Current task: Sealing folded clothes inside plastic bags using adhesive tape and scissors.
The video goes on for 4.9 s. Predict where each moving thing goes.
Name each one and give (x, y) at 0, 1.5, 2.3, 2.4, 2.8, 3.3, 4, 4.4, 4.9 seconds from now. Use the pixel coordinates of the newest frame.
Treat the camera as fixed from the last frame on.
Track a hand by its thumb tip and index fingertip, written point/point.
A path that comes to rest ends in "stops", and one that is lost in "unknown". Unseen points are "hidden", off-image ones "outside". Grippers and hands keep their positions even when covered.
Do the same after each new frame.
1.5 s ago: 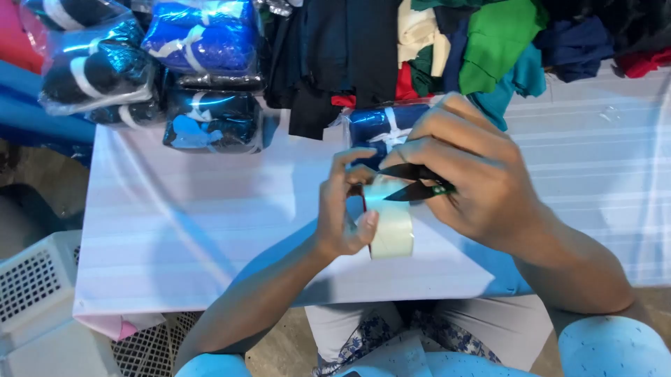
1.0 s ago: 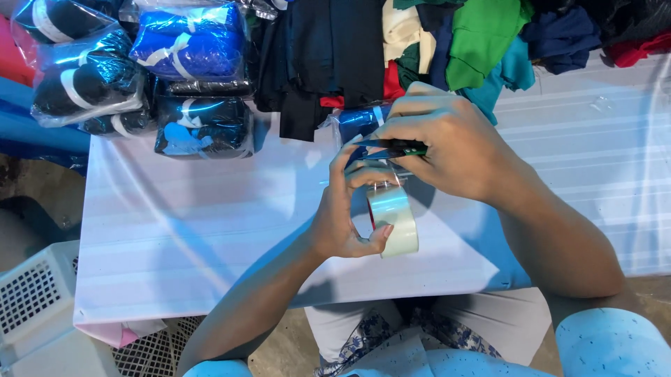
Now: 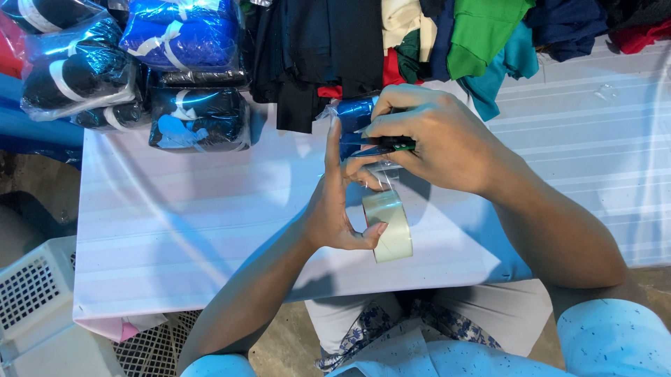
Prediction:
roll of clear tape: (388, 225) (387, 215) stops
black thread snips: (383, 143) (466, 132) (435, 154) (433, 154) (424, 158) (421, 159) stops
left hand: (388, 225)/(335, 128) (390, 226)/(396, 167) (393, 226)/(381, 154) (395, 227)/(376, 148) stops
right hand: (373, 151)/(366, 141) (451, 159)/(449, 142) (426, 178)/(422, 164) (423, 176)/(424, 171) (411, 180)/(413, 173) (410, 183)/(411, 177) (411, 182)/(419, 180) (405, 184)/(419, 181) (402, 182)/(425, 183)

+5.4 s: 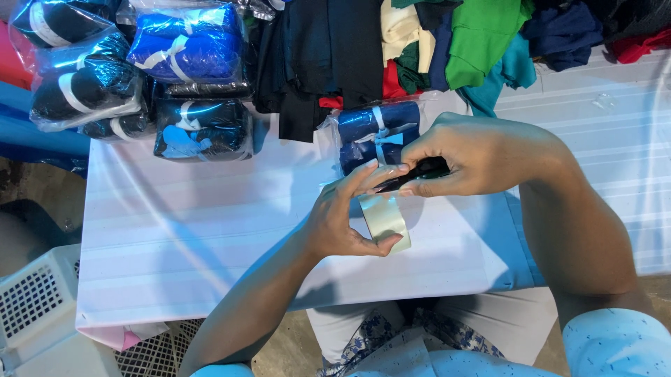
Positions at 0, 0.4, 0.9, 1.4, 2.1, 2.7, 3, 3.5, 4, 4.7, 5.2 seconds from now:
roll of clear tape: (385, 222) (386, 221) (384, 221) (385, 221) (385, 222) (385, 224) (380, 224) (375, 233) (506, 178) (581, 155) (593, 151)
black thread snips: (415, 174) (421, 175) (411, 174) (406, 180) (403, 182) (399, 190) (452, 127) (411, 191) (553, 154) (581, 141) (602, 147)
bagged navy clothes bundle with white tie: (380, 136) (380, 136) (380, 136) (380, 136) (380, 136) (380, 136) (380, 136) (380, 136) (380, 136) (379, 141) (393, 158)
left hand: (396, 242)/(373, 165) (397, 242)/(373, 166) (401, 237)/(369, 163) (399, 237)/(369, 159) (398, 238)/(369, 161) (398, 234)/(362, 160) (395, 231)/(344, 159) (392, 232)/(335, 157) (345, 158)/(302, 109) (352, 156)/(305, 107) (379, 195)/(326, 119)
right hand: (403, 196)/(424, 195) (411, 199)/(425, 194) (392, 197)/(438, 192) (388, 201)/(398, 188) (384, 201)/(398, 196) (379, 209)/(411, 211) (418, 144)/(441, 154) (382, 258)/(391, 194) (503, 215)/(515, 145) (547, 174)/(597, 137) (431, 190)/(463, 119)

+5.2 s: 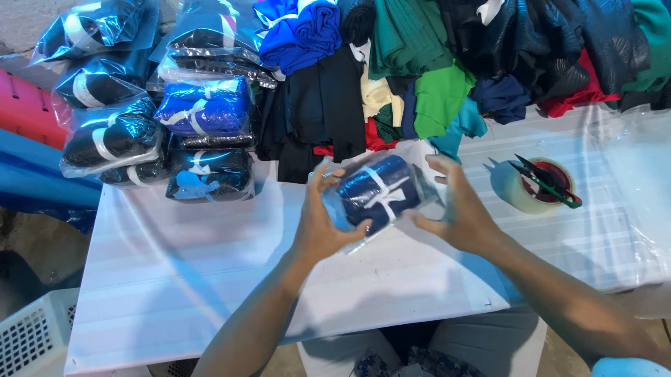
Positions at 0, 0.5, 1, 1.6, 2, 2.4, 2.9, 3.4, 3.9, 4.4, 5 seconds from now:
bagged navy clothes bundle with white tie: (380, 194) (374, 219) (370, 230) (382, 239) (383, 239) (380, 236) (384, 235) (389, 240) stops
left hand: (369, 223)/(324, 161) (354, 219)/(347, 185) (370, 225)/(341, 175) (382, 240)/(387, 208) (382, 242)/(393, 210) (380, 233)/(374, 191) (388, 232)/(367, 188) (404, 240)/(381, 196) (405, 241)/(382, 199) (405, 243)/(382, 200) (405, 246)/(383, 238)
right hand: (413, 219)/(432, 160) (396, 234)/(386, 148) (393, 239)/(381, 155) (401, 203)/(387, 197) (398, 203)/(402, 207) (393, 229)/(400, 230) (398, 224)/(401, 217) (396, 228)/(401, 220) (394, 238)/(397, 226) (392, 240)/(398, 227) (403, 229)/(402, 223)

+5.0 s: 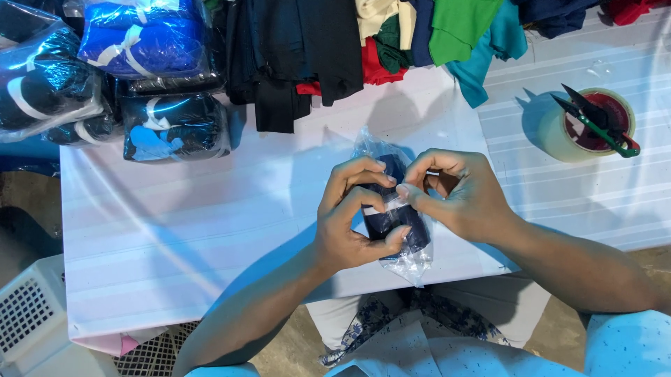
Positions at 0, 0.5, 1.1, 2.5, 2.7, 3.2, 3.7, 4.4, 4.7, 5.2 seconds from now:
roll of clear tape: (588, 125) (588, 125) (588, 125) (588, 125) (588, 125) (588, 125) (588, 125) (580, 127) (530, 109) (410, 146)
black thread snips: (596, 121) (596, 121) (596, 121) (596, 121) (596, 121) (596, 121) (596, 121) (577, 115) (566, 105) (470, 130)
bagged navy clothes bundle with white tie: (393, 207) (392, 206) (389, 207) (386, 211) (384, 211) (368, 199) (358, 198) (350, 176) (338, 166) (310, 163)
left hand: (408, 224)/(380, 214) (406, 221)/(387, 197) (404, 214)/(390, 170) (394, 221)/(378, 171) (387, 216)/(377, 167) (366, 189)/(343, 116) (343, 161)/(317, 112) (358, 185)/(362, 142) (347, 169)/(331, 131) (411, 207)/(352, 101)
right hand: (407, 196)/(406, 189) (407, 195)/(406, 188) (410, 192)/(407, 186) (412, 183)/(410, 168) (404, 192)/(398, 191) (403, 173)/(401, 172) (418, 153)/(412, 137) (519, 145)/(599, 104) (500, 124)/(555, 120) (406, 182)/(455, 143)

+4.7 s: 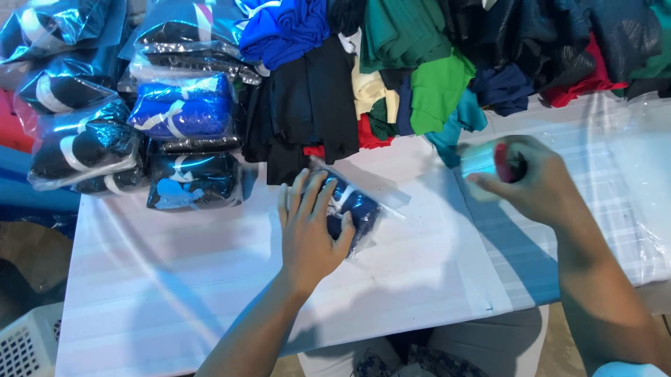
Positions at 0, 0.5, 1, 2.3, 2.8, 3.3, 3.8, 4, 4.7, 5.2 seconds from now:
roll of clear tape: (491, 168) (402, 192) (451, 195) (439, 219) (432, 227) (431, 228) (429, 229) (429, 231) (433, 236) (434, 237)
black thread snips: (516, 164) (447, 180) (498, 148) (455, 159) (451, 165) (444, 173) (439, 171) (438, 171) (434, 164) (435, 163)
bagged navy clothes bundle with white tie: (341, 212) (317, 210) stops
left hand: (349, 213)/(335, 182) (404, 243)/(356, 158) (447, 225)/(403, 167) (445, 235)/(402, 172) (434, 234)/(387, 168) (435, 238)/(386, 168) (436, 244)/(388, 175) (435, 246)/(387, 177) (437, 253)/(388, 182) (443, 256)/(397, 183)
right hand: (471, 179)/(512, 176) (398, 222)/(435, 192) (437, 196)/(476, 163) (433, 173)/(460, 177) (415, 176)/(456, 175) (417, 178)/(442, 182) (417, 183)/(435, 181) (422, 191)/(435, 183) (419, 210)/(437, 175) (422, 215)/(437, 173)

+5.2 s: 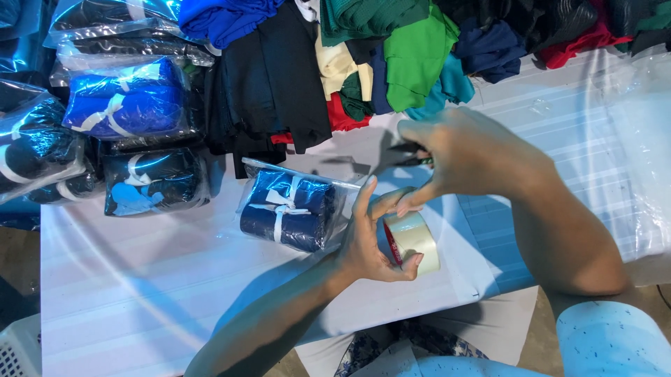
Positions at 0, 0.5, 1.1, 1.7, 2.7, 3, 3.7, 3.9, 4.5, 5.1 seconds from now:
black thread snips: (411, 155) (436, 133) (432, 134) (426, 147) (457, 163) (445, 172) (436, 179) (436, 177) (430, 183) (427, 186)
left hand: (425, 254)/(371, 176) (422, 253)/(375, 179) (423, 254)/(378, 182) (421, 250)/(381, 180) (418, 237)/(370, 176) (418, 239)/(370, 176) (421, 241)/(381, 173) stops
right hand: (402, 209)/(418, 159) (412, 185)/(445, 139) (417, 182)/(432, 135) (413, 186)/(434, 154) (442, 180)/(465, 186) (442, 190)/(455, 195) (426, 199)/(444, 201) (425, 199)/(448, 200) (420, 207)/(456, 197) (420, 208)/(449, 203)

